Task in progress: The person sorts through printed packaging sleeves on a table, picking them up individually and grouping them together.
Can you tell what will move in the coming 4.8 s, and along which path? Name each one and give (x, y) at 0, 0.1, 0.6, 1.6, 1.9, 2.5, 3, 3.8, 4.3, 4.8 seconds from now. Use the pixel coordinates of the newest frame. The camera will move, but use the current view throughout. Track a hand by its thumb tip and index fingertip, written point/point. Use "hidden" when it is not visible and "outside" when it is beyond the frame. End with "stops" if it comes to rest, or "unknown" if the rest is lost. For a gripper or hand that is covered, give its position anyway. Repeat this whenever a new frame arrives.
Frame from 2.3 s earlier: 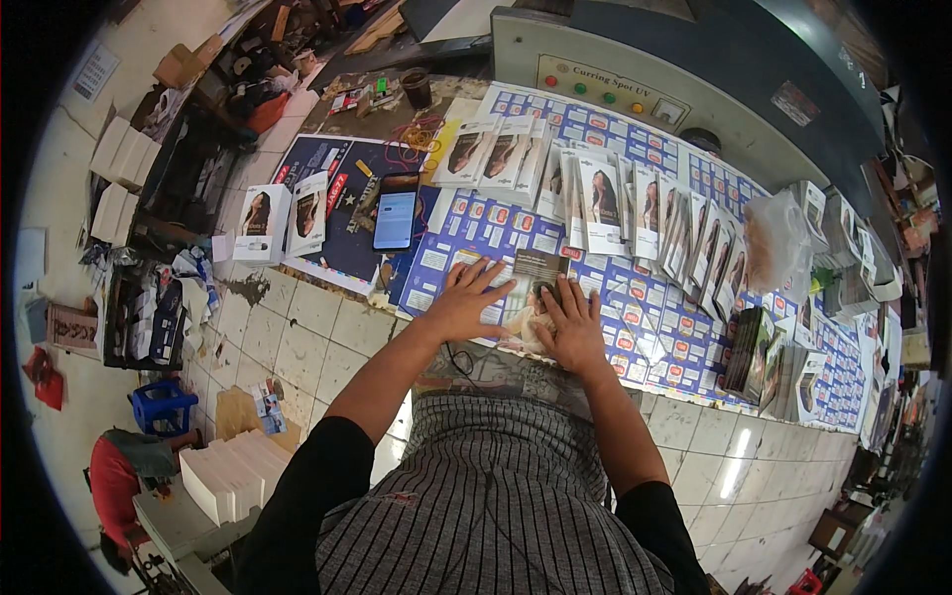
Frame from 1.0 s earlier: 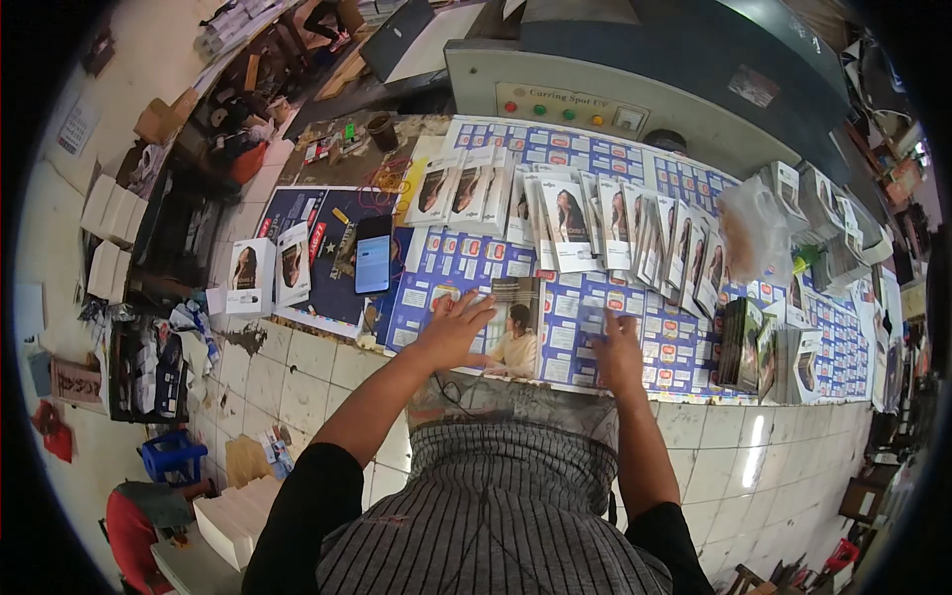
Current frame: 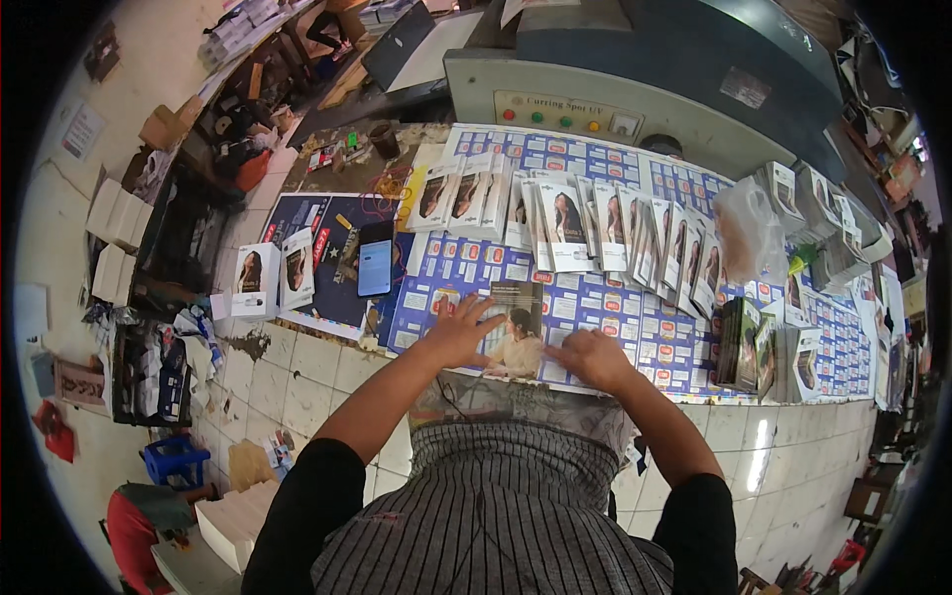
printed packaging sleeve: (515, 329) (512, 331) (512, 330) (610, 226) stops
printed packaging sleeve: hidden hidden hidden (740, 317) (752, 344) (602, 298) (539, 342) (523, 320) (499, 341) (519, 343)
right hand: (571, 353)/(550, 338) (577, 374)/(552, 360) (521, 362)/(550, 331) (719, 305)/(756, 308) (730, 343)/(752, 338) (634, 310)/(647, 291) (559, 340)/(562, 311) (554, 321)/(559, 314) (522, 323)/(524, 318) (558, 331)/(569, 326)

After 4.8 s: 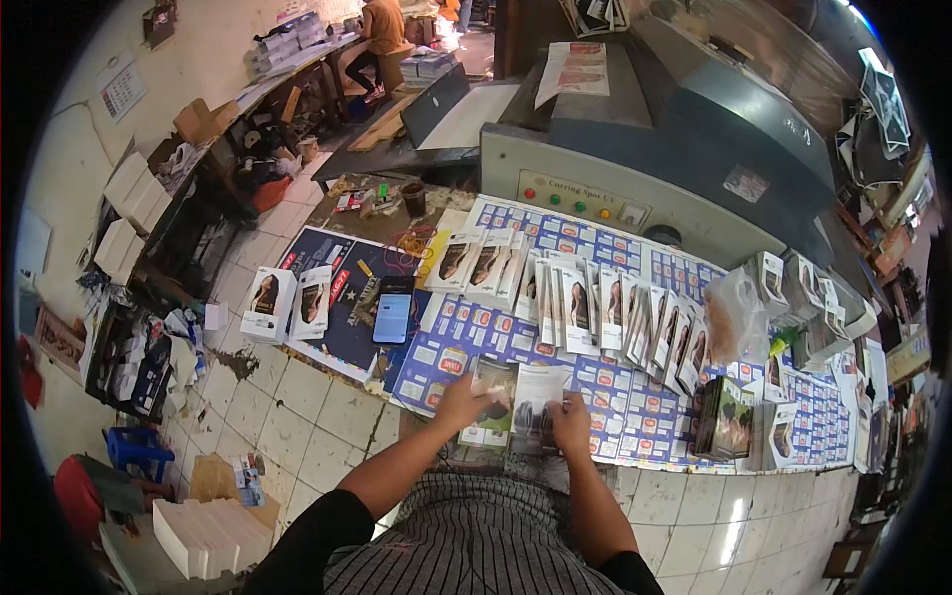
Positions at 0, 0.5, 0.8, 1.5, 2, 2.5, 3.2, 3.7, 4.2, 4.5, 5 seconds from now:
left hand: (492, 394)/(485, 375) (522, 429)/(529, 393) (520, 431)/(525, 393) (482, 400)/(487, 372) (484, 400)/(488, 370) (491, 401)/(501, 373) (489, 409)/(496, 366) (489, 423)/(497, 371) (489, 424)/(497, 372) (485, 424)/(499, 375) (481, 422)/(496, 376)
right hand: (552, 399)/(562, 395) (578, 392)/(568, 391) (546, 409)/(545, 397) (507, 412)/(517, 380) (502, 407)/(514, 375) (530, 412)/(538, 382) (501, 417)/(517, 377) (502, 416)/(517, 377) (566, 406)/(582, 381) (568, 419)/(583, 391) (561, 395)/(565, 368)

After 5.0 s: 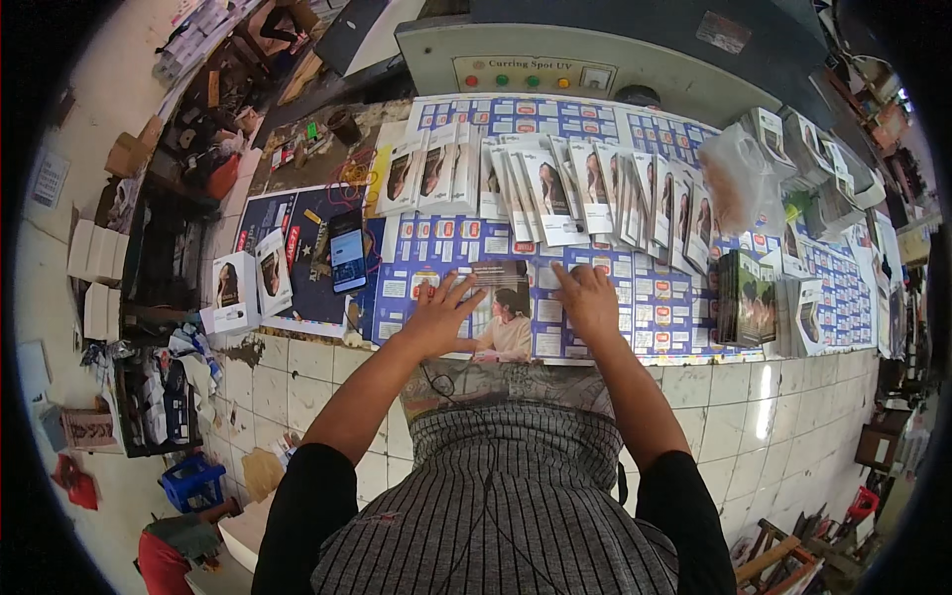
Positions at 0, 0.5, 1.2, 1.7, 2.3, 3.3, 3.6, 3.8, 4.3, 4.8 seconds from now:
printed packaging sleeve: (503, 311) (504, 312) (502, 314) (500, 315) (504, 315) (595, 188) stops
printed packaging sleeve: hidden hidden hidden hidden hidden (733, 286) (727, 284) (610, 271) (520, 280) (495, 280)
left hand: (477, 344)/(482, 288) (476, 344)/(481, 287) (477, 341)/(483, 285) (478, 344)/(481, 286) (480, 344)/(480, 292) (481, 332)/(473, 285) (492, 332)/(484, 288) (523, 318)/(527, 299) (525, 322)/(521, 289) (490, 301)/(492, 289)
right hand: (557, 295)/(554, 264) (554, 303)/(535, 282) (556, 267)/(540, 239) (558, 339)/(533, 329) (515, 339)/(535, 312) (699, 258)/(736, 253) (713, 304)/(726, 289) (632, 300)/(639, 276) (544, 314)/(543, 283) (640, 292)/(632, 281)

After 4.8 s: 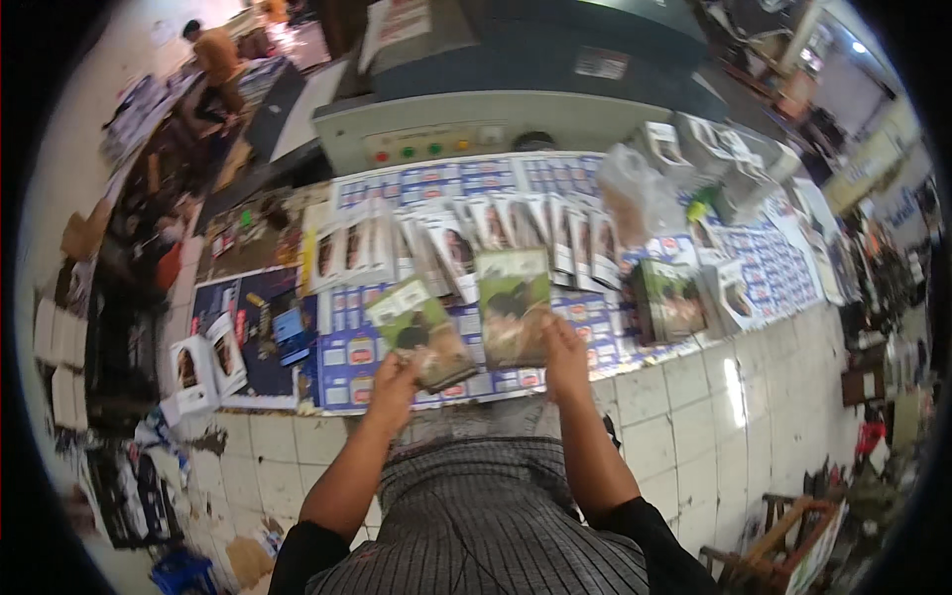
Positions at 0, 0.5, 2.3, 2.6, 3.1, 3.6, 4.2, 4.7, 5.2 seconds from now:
printed packaging sleeve: (422, 335) (390, 348) (441, 341) (425, 337) (426, 356) (447, 357) (448, 358) (426, 361) (431, 355)
printed packaging sleeve: (515, 308) (666, 300) stops
left hand: (421, 354)/(422, 343) (376, 336)/(410, 332) (436, 356)/(447, 343) (427, 354)/(438, 343) (393, 363)/(417, 348) (421, 357)/(404, 337) (449, 372)/(444, 336) (404, 366)/(400, 339) (408, 357)/(401, 324)
right hand: (553, 318)/(545, 311) (619, 302)/(629, 284) (473, 339)/(475, 312) (458, 348)/(459, 324) (448, 354)/(445, 347) (484, 352)/(492, 341) (470, 356)/(466, 340) (439, 370)/(439, 336) (426, 373)/(424, 337)

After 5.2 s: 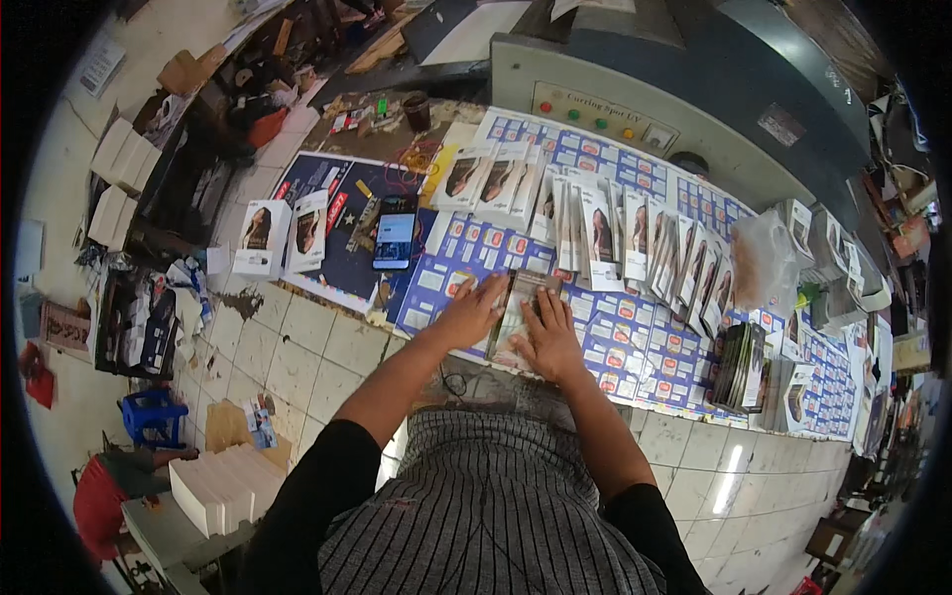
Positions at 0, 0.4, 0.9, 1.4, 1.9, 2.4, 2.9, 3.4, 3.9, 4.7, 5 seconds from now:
printed packaging sleeve: (522, 318) (518, 318) (519, 318) (518, 319) (515, 318) (519, 321) (521, 320) (518, 320) (518, 320) (522, 307) (600, 226)
left hand: (498, 310)/(505, 276) (495, 308)/(502, 277) (493, 340)/(502, 287) (489, 347)/(502, 292) (488, 347)/(502, 293) (490, 347)/(500, 294) (486, 349)/(513, 303) (483, 348)/(511, 303) (485, 348)/(519, 301) (495, 342)/(503, 295) (497, 340)/(501, 292)
right hand: (512, 334)/(525, 298) (503, 334)/(518, 297) (514, 329)/(514, 298) (523, 320)/(531, 291) (522, 318)/(530, 290) (545, 330)/(554, 300) (582, 361)/(593, 332) (569, 308)/(577, 283) (563, 346)/(558, 322) (529, 336)/(537, 323) (601, 274)/(608, 250)

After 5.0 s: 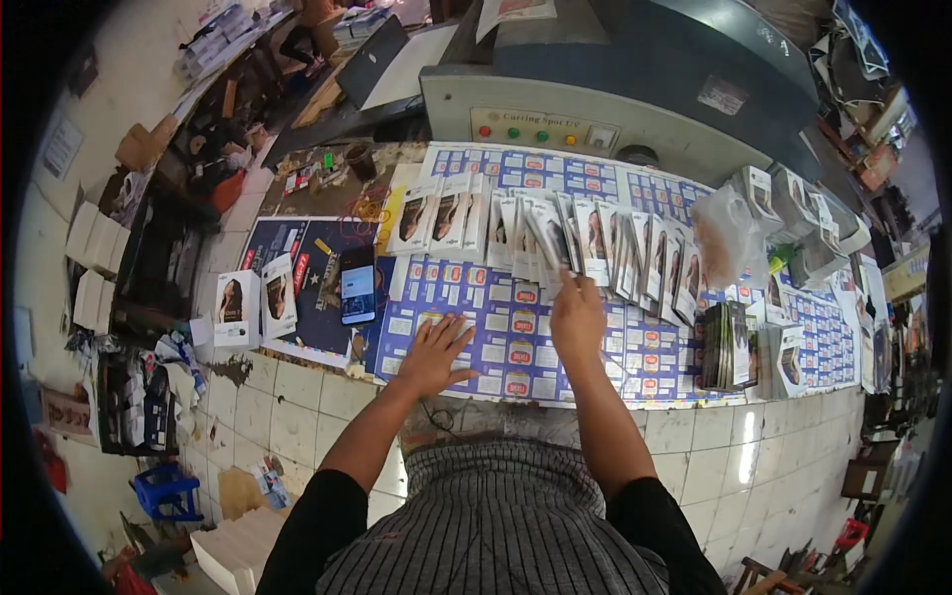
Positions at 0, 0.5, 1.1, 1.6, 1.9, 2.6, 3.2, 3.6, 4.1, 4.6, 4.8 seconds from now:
printed packaging sleeve: (552, 242) (593, 242) stops
printed packaging sleeve: hidden (724, 334) (585, 338) (524, 358) (511, 342) (489, 350) (506, 347) (492, 350) (478, 349) stops
left hand: (475, 371)/(470, 325) (471, 369)/(464, 325) (519, 362)/(523, 341) (494, 349)/(514, 329) (491, 342)/(503, 332) (438, 331)/(465, 326) (498, 359)/(503, 329) (495, 364)/(496, 331) (456, 351)/(457, 328) (455, 343)/(456, 313) (453, 345)/(458, 315)
right hand: (562, 290)/(564, 265) (716, 323)/(746, 321) (608, 355)/(615, 336) (556, 362)/(552, 341) (541, 357)/(550, 324) (521, 346)/(525, 336) (543, 347)/(546, 335) (508, 361)/(508, 340) (487, 358)/(493, 321) (475, 364)/(487, 320) (470, 365)/(485, 319)

